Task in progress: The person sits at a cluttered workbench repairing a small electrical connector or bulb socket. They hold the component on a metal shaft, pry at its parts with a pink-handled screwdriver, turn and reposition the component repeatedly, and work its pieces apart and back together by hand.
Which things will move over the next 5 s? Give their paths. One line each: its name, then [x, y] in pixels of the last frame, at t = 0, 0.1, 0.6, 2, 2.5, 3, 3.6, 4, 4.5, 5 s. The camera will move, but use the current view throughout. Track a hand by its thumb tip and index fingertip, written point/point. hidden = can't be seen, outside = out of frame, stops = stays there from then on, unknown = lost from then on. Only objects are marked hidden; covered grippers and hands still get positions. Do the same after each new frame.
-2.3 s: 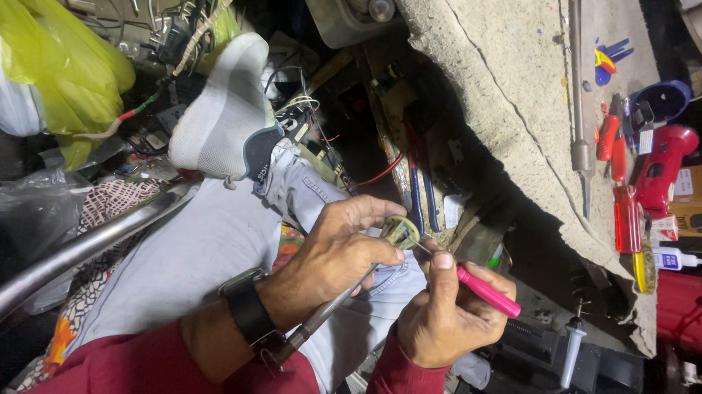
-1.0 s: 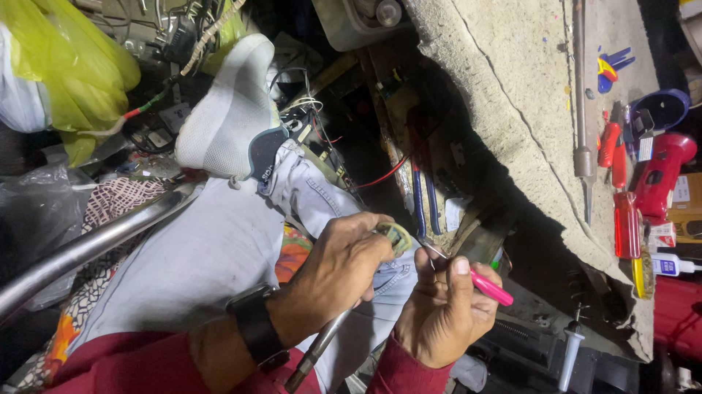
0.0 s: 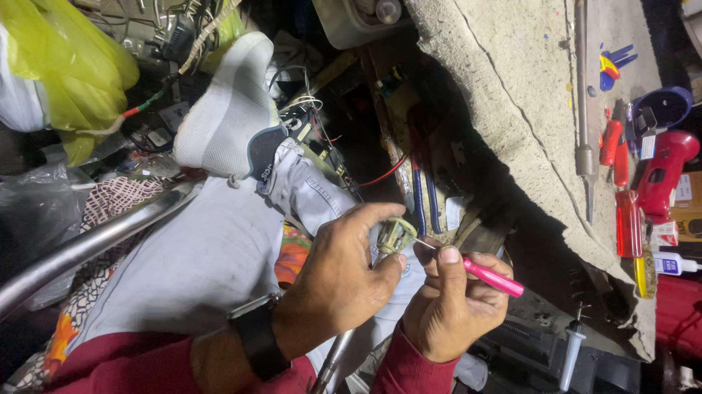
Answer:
metal shaft with cream plastic cage head: [355, 315] [355, 315] [348, 299] [357, 302] [405, 326] [407, 326] [405, 323] [409, 324] [410, 316] [400, 309]
pink-handled screwdriver: [474, 268] [477, 271] [462, 277] [454, 268] [447, 266] [446, 263] [450, 262] [451, 263] [445, 265] [433, 262]
left hand: [403, 256]/[399, 208] [401, 257]/[396, 211] [391, 238]/[397, 224] [390, 234]/[397, 229] [420, 258]/[411, 227] [416, 258]/[405, 223] [419, 254]/[413, 222] [422, 257]/[415, 223] [418, 256]/[411, 224] [409, 245]/[403, 210]
right hand: [453, 253]/[477, 257] [457, 258]/[479, 259] [450, 261]/[462, 257] [433, 250]/[456, 258] [430, 256]/[432, 249] [440, 256]/[433, 247] [445, 255]/[428, 243] [447, 255]/[426, 240] [442, 257]/[420, 243] [438, 250]/[410, 238]

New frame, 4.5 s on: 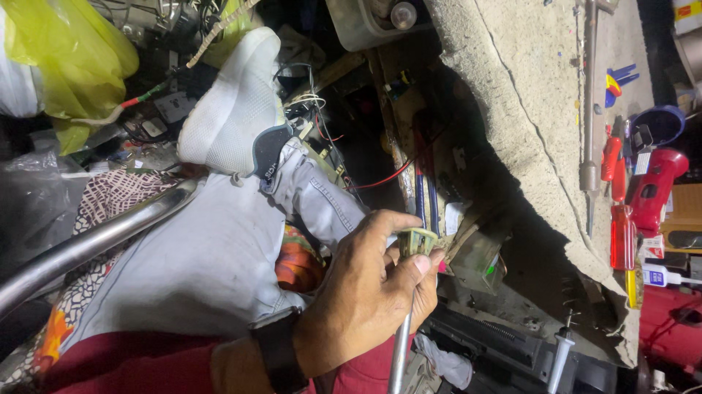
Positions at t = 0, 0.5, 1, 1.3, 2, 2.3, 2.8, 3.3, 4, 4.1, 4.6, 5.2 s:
metal shaft with cream plastic cage head: [407, 317] [397, 310] [371, 310] [375, 310] [370, 303] [367, 277] [364, 246] [363, 240] [360, 243] [358, 241] [357, 240] [357, 210]
pink-handled screwdriver: [441, 267] [430, 264] [447, 267] [461, 269] [435, 284] [378, 327] [386, 318] [377, 311] [373, 330] [365, 331] [378, 321] [390, 302]
left hand: [420, 259]/[414, 227] [411, 248]/[406, 213] [404, 248]/[400, 202] [406, 249]/[404, 204] [394, 246]/[391, 205] [391, 220]/[388, 177] [379, 208]/[362, 148] [374, 199]/[368, 149] [370, 198]/[359, 160] [371, 196]/[359, 157] [366, 193]/[360, 154] [360, 160]/[341, 125]
right hand: [437, 259]/[417, 245] [435, 252]/[407, 240] [452, 260]/[433, 255] [459, 259]/[444, 257] [435, 284]/[421, 277] [393, 321]/[370, 295] [368, 322]/[357, 297] [382, 303]/[353, 312] [353, 303]/[364, 298] [352, 303]/[366, 300] [365, 311]/[343, 305] [358, 299]/[376, 275]

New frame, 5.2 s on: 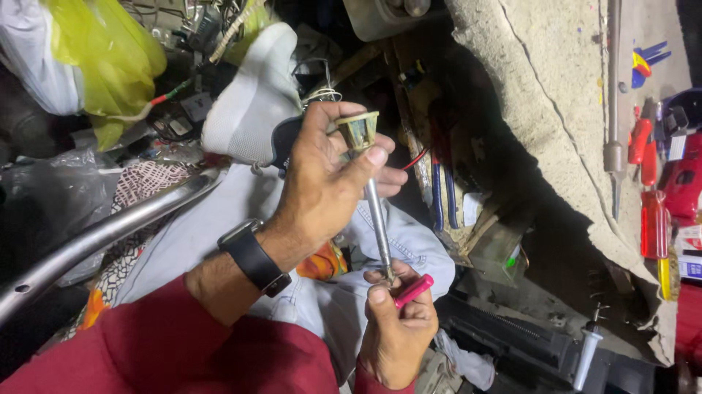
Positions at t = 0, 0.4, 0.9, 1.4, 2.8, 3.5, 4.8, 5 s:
metal shaft with cream plastic cage head: [374, 201] [364, 175] [366, 170] [371, 169] [376, 169] [384, 163] [396, 165] [400, 163]
pink-handled screwdriver: [408, 294] [413, 271] [414, 270] [424, 266] [430, 277] [437, 277] [425, 313] [432, 320]
left hand: [377, 149]/[358, 116] [367, 125]/[341, 92] [373, 120]/[346, 87] [376, 113]/[351, 86] [382, 118]/[352, 90] [392, 112]/[358, 80] [407, 112]/[372, 67] [407, 112]/[380, 64]
right hand: [376, 291]/[394, 268] [384, 265]/[395, 251] [402, 256]/[395, 246] [407, 261]/[391, 242] [396, 263]/[406, 252] [416, 256]/[424, 248] [418, 270]/[430, 262] [421, 277]/[424, 268]

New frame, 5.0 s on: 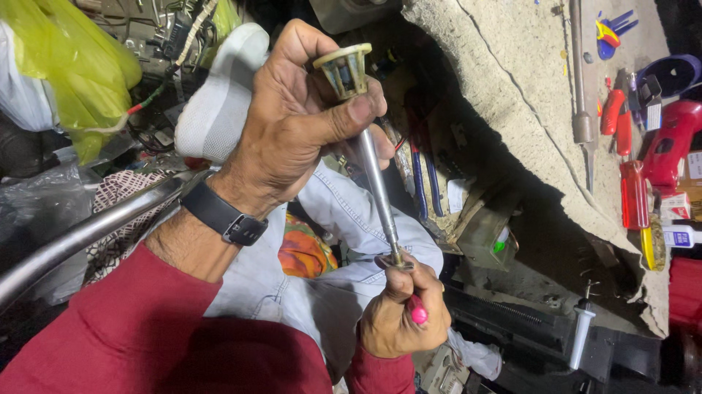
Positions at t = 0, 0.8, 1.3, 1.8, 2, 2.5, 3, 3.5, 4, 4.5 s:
metal shaft with cream plastic cage head: [370, 156] [372, 159] [376, 163] [380, 168] [390, 165] [389, 188] [369, 193] stops
pink-handled screwdriver: [416, 310] [427, 310] [426, 308] [424, 306] [435, 314] [405, 286] [393, 287] [385, 288] [372, 293] [394, 280]
left hand: [366, 105]/[339, 61] [367, 112]/[343, 69] [374, 117]/[352, 72] [387, 124]/[363, 76] [394, 114]/[375, 67] [413, 134]/[395, 91] [401, 115]/[377, 85] [392, 111]/[368, 83] [394, 107]/[365, 78] [400, 114]/[365, 94]
right hand: [401, 268]/[406, 260] [403, 267]/[408, 263] [396, 272]/[401, 264] [395, 277]/[402, 264] [401, 280]/[408, 267] [378, 262]/[384, 252] [362, 265]/[371, 256] [347, 264]/[363, 251] [347, 260]/[374, 249] [378, 262]/[357, 263]

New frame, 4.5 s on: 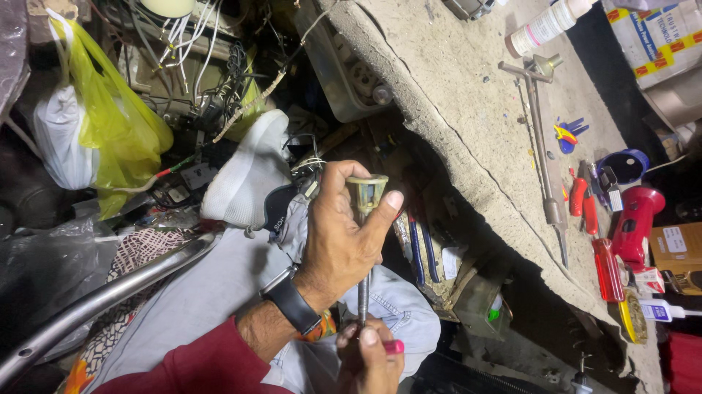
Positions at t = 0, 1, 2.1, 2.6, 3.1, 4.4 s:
metal shaft with cream plastic cage head: [364, 263] [365, 269] [361, 269] [356, 265] [346, 281] [332, 284]
pink-handled screwdriver: [389, 347] [365, 347] [372, 371] [380, 380] [482, 321] [462, 281]
left hand: [397, 198]/[369, 180] [402, 202]/[376, 182] [391, 198]/[363, 184] [402, 201]/[376, 185] [403, 240]/[397, 212] [397, 256]/[403, 229]
right hand: [375, 328]/[355, 329] [379, 327]/[349, 340] [344, 336]/[366, 331] [346, 347]/[391, 325] [500, 335]/[470, 314] [421, 262]/[454, 260]

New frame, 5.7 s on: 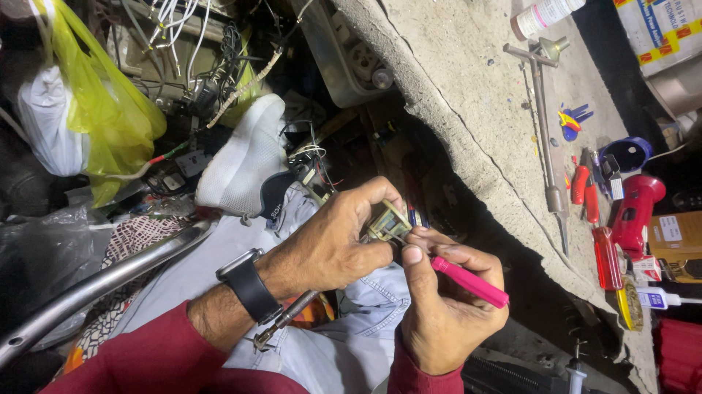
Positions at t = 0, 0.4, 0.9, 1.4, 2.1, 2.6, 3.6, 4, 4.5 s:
metal shaft with cream plastic cage head: [327, 276] [325, 277] [327, 278] [327, 280] [305, 294] [301, 303] [304, 301] [306, 300] [349, 259]
pink-handled screwdriver: [453, 271] [458, 266] [458, 268] [455, 265] [414, 316] [399, 327] [421, 329] [449, 336] [350, 365]
left hand: [387, 249]/[399, 220] [386, 250]/[399, 221] [386, 250]/[401, 224] [385, 250]/[401, 223] [371, 274]/[395, 255] [361, 286]/[382, 265] [368, 295]/[384, 271] [372, 288]/[395, 260] [380, 198]/[370, 175]
right hand: [413, 250]/[444, 252] [418, 250]/[450, 249] [420, 248]/[451, 249] [423, 250]/[453, 250] [400, 298]/[392, 262] [406, 309]/[385, 272] [392, 301]/[391, 279] [399, 310]/[404, 283] [316, 339]/[343, 313]

